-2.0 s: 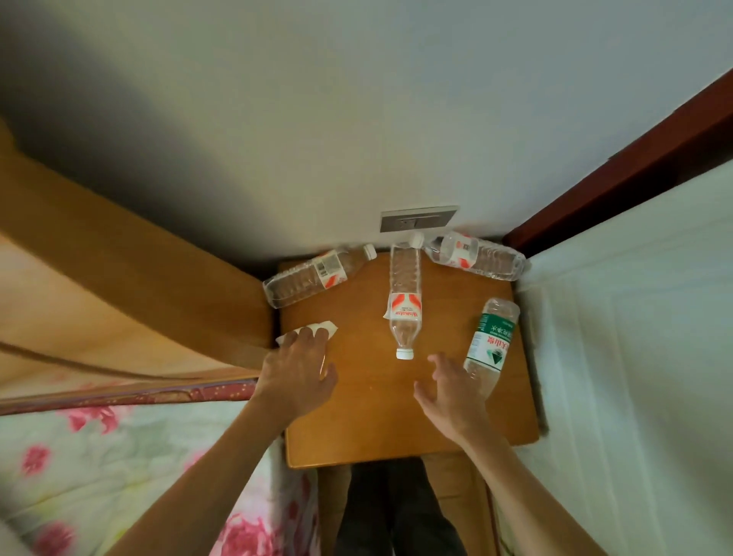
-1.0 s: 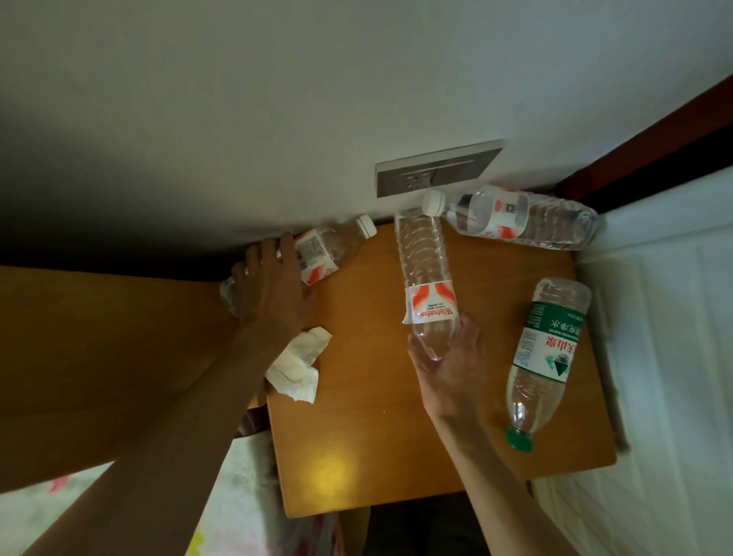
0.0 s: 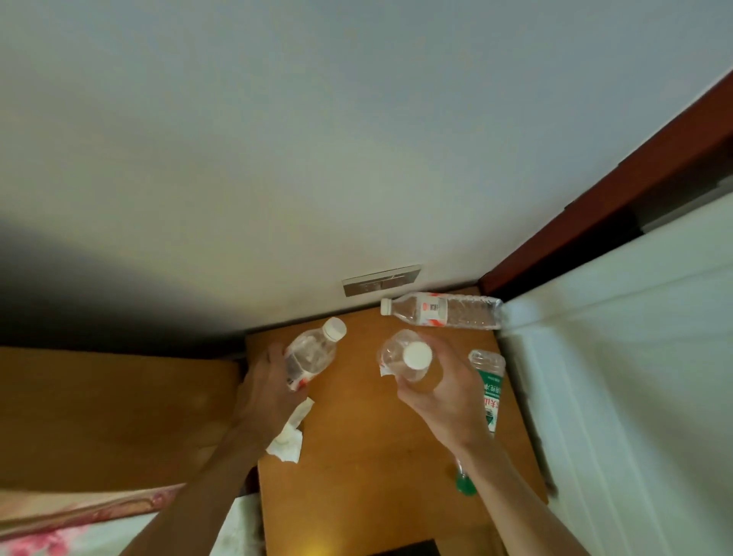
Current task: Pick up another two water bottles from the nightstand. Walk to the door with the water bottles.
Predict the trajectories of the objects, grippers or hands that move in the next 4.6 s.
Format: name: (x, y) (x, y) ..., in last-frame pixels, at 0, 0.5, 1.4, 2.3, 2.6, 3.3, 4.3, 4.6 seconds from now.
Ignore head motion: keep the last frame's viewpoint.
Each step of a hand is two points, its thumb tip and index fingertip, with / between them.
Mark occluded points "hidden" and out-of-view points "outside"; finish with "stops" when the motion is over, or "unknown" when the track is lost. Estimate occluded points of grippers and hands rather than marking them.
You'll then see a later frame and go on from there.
clear water bottle with red label and white cap: (307, 357) (317, 337) hidden hidden hidden hidden hidden hidden
clear water bottle with peeling red label and white cap: (404, 355) (420, 334) hidden hidden hidden hidden hidden hidden
left hand: (311, 383)/(286, 352) (334, 374)/(296, 324) unknown
right hand: (392, 380)/(411, 338) (405, 368)/(446, 295) unknown

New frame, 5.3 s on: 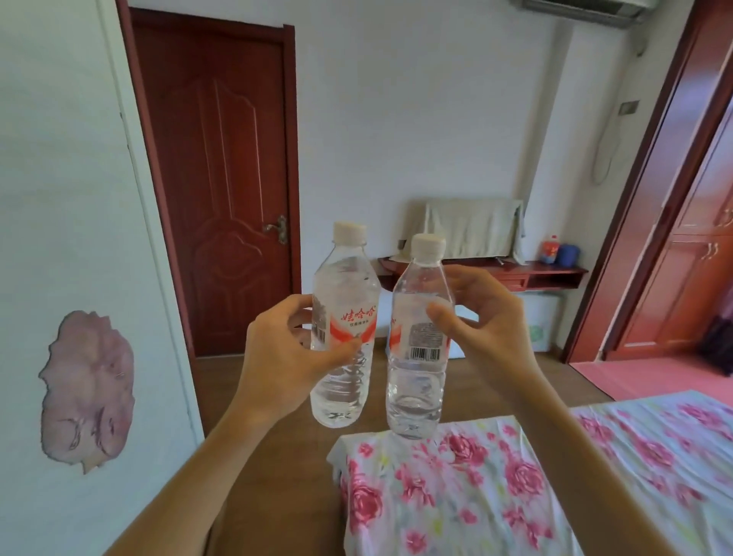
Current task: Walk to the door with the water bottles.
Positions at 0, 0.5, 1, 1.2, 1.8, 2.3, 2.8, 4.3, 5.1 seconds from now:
clear water bottle with red label and white cap: (345, 327) (300, 273) (301, 240) (302, 228) (294, 223) (274, 211) (263, 206) (245, 189) (227, 182)
clear water bottle with peeling red label and white cap: (419, 338) (353, 278) (343, 245) (341, 231) (328, 225) (299, 212) (284, 206) (262, 189) (238, 182)
left hand: (368, 347)/(338, 300) (313, 284)/(298, 255) (312, 249)/(297, 227) (311, 237)/(299, 217) (303, 229)/(291, 214) (281, 215)/(271, 204) (268, 210)/(260, 199) (248, 193)/(241, 185) (232, 185)/(222, 179)
right hand: (424, 305)/(435, 274) (364, 248)/(367, 231) (351, 224)/(351, 209) (349, 211)/(348, 200) (332, 209)/(333, 202) (303, 201)/(306, 193) (285, 193)/(289, 188) (262, 183)/(262, 178) (237, 176)/(235, 172)

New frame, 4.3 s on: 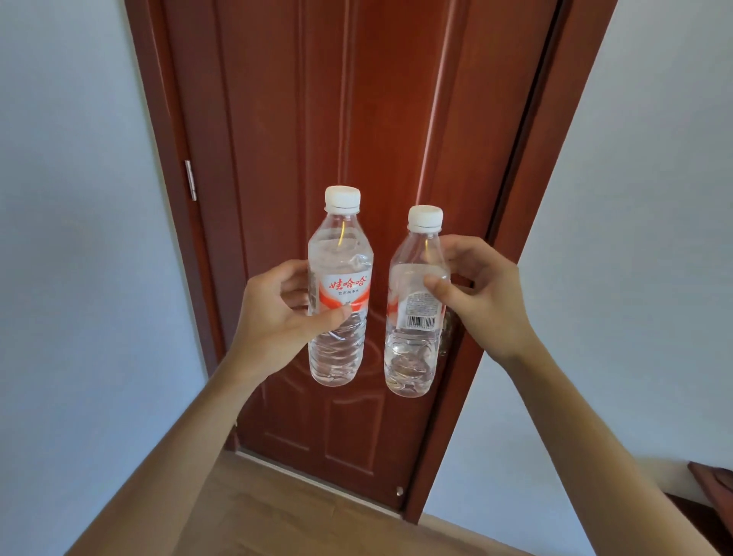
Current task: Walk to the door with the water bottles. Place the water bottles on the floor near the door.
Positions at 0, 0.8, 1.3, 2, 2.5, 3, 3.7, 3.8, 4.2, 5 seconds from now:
clear water bottle with red label and white cap: (340, 290) (301, 228) (229, 232) outside outside outside outside hidden hidden outside
clear water bottle with peeling red label and white cap: (416, 304) (344, 225) (277, 226) (47, 217) outside outside outside outside outside outside
left hand: (348, 313)/(331, 271) (314, 241)/(289, 214) (243, 240)/(216, 220) outside outside outside unknown
right hand: (423, 276)/(429, 249) (344, 203)/(342, 185) (274, 204)/(271, 184) (38, 198)/(30, 170) outside outside outside unknown

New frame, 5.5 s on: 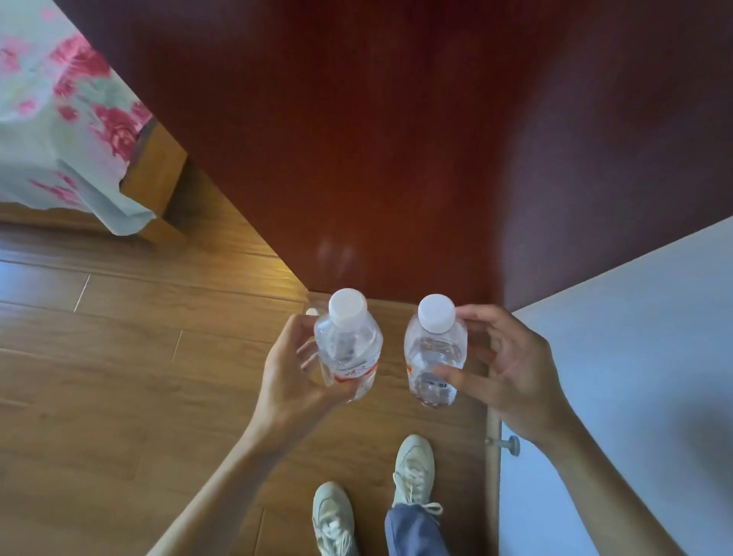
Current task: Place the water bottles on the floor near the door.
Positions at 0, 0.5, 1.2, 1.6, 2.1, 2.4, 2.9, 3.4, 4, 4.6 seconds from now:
clear water bottle with red label and white cap: (348, 346) (352, 358) (370, 337) (375, 336) (375, 333) (373, 330) (369, 329) (371, 326) (367, 332) (365, 333)
clear water bottle with peeling red label and white cap: (435, 353) (404, 360) (399, 330) (398, 325) (397, 326) (399, 327) (396, 326) (393, 325) (391, 330) (390, 331)
left hand: (361, 385)/(338, 338) (363, 383)/(342, 353) (382, 349)/(360, 335) (386, 344)/(365, 333) (390, 340)/(364, 332) (387, 337)/(362, 331) (384, 335)/(360, 330) (384, 330)/(362, 330) (381, 335)/(356, 329) (376, 353)/(352, 338)
right hand: (432, 371)/(449, 315) (402, 368)/(420, 335) (396, 337)/(411, 318) (393, 331)/(408, 315) (390, 330)/(409, 318) (392, 328)/(413, 320) (388, 326)/(409, 320) (383, 327)/(404, 322) (379, 334)/(401, 329) (379, 341)/(407, 326)

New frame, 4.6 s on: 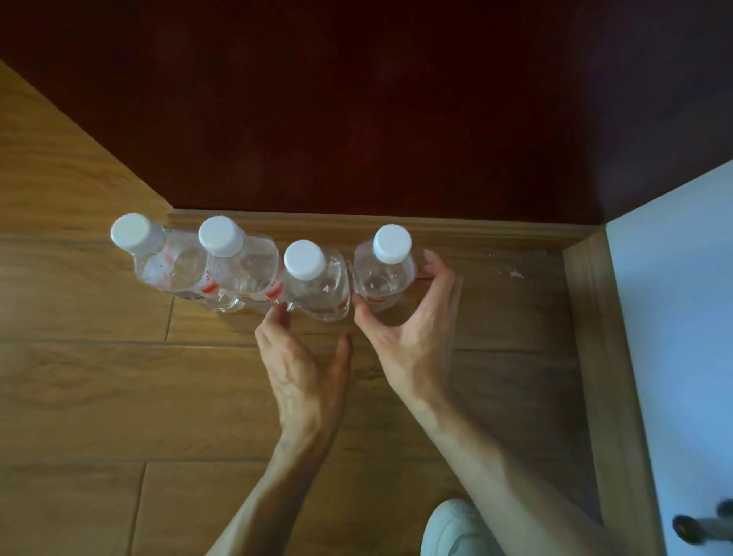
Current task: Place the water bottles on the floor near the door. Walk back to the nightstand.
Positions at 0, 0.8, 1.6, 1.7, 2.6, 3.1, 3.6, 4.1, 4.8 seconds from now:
left hand: (348, 332)/(284, 302) outside/(221, 501) unknown
right hand: (354, 298)/(422, 255) outside unknown

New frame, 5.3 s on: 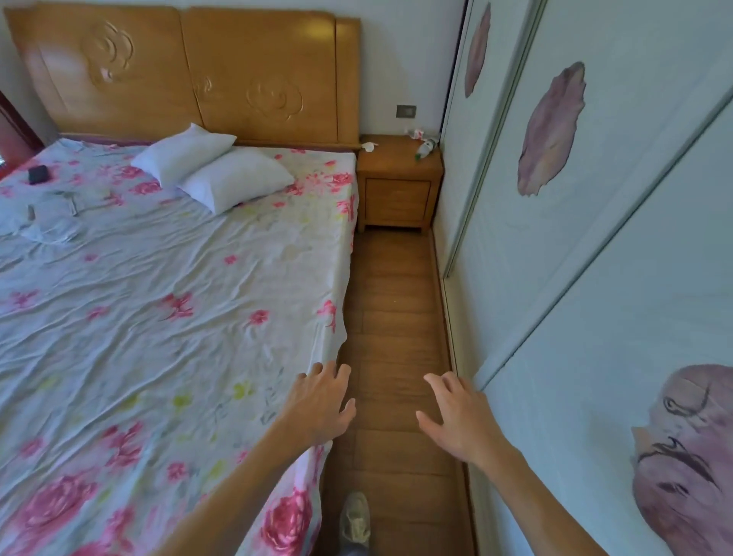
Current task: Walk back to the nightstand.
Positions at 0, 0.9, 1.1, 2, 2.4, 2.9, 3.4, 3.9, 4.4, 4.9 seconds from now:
left hand: (358, 395)/(349, 365) (371, 266)/(363, 254) (385, 239)/(378, 228) (382, 170)/(376, 166) (370, 146)/(366, 143) (385, 125)/(380, 123) (405, 105)/(401, 105) (409, 98)/(407, 98) (410, 94)/(408, 96) (410, 109)/(408, 110)
right hand: (414, 405)/(424, 370) (418, 267)/(427, 249) (431, 242)/(437, 226) (427, 172)/(433, 165) (414, 147)/(421, 142) (417, 127)/(422, 123) (427, 110)/(432, 107) (428, 104)/(433, 103) (425, 96)/(431, 96) (422, 101)/(425, 99)

